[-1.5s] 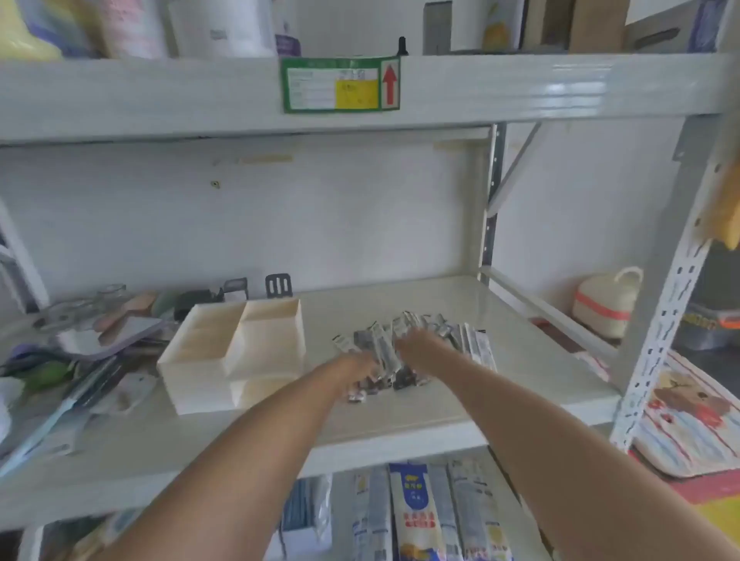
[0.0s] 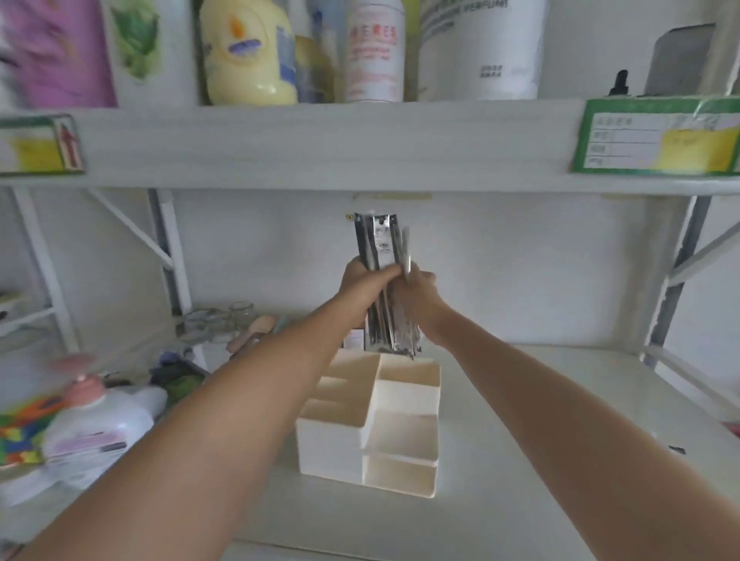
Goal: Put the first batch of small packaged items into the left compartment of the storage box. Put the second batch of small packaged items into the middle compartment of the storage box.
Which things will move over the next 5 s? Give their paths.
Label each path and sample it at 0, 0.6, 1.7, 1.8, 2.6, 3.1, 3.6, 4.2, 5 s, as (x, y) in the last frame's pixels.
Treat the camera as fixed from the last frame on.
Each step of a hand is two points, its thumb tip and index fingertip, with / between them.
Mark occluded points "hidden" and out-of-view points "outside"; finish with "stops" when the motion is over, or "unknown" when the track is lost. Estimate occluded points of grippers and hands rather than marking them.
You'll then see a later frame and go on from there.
bunch of slim black-and-white packets: (387, 285) (343, 309) (347, 345) stops
bunch of slim black-and-silver packets: (592, 445) (592, 445) (592, 445) (592, 445) (594, 454) (496, 325) (419, 306) (410, 336) (397, 341)
left hand: (406, 266)/(402, 261) (355, 289)/(351, 281) (436, 256)/(436, 271) (498, 298)/(486, 316) (612, 441)/(596, 441) (516, 320)/(489, 315) (424, 316)/(420, 299) (429, 335)/(408, 294) (542, 325)/(554, 310)
right hand: (400, 276)/(392, 269) (351, 296)/(343, 309) (539, 346)/(555, 377) (585, 383)/(607, 414) (595, 418)/(603, 433) (511, 312)/(502, 323) (408, 312)/(417, 330) (400, 325)/(419, 352) (576, 301)/(566, 328)

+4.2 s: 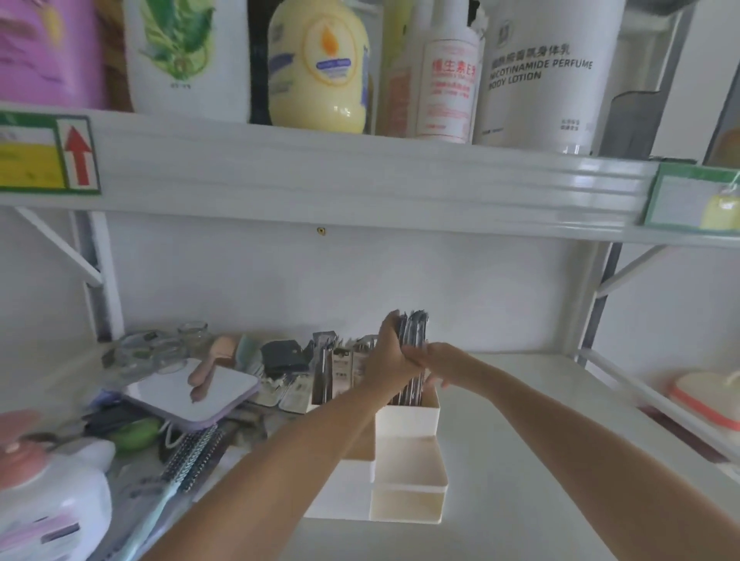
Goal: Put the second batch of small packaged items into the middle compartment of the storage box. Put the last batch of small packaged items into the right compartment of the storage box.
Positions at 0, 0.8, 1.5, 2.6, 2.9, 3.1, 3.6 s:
small bunch of slim white packets: (641, 480) (641, 480) (655, 481) (403, 295) (346, 327) (341, 342) (339, 368)
left hand: (431, 355)/(403, 314) (544, 345)/(550, 329) (632, 457)/(613, 467) (402, 308)/(396, 299) (355, 340)/(357, 314) (363, 359)/(355, 330) (359, 389)/(352, 351)
right hand: (399, 346)/(414, 371) (555, 318)/(546, 342) (631, 436)/(646, 454) (388, 297)/(412, 313) (333, 326)/(341, 343) (337, 347)/(338, 350) (334, 380)/(335, 374)

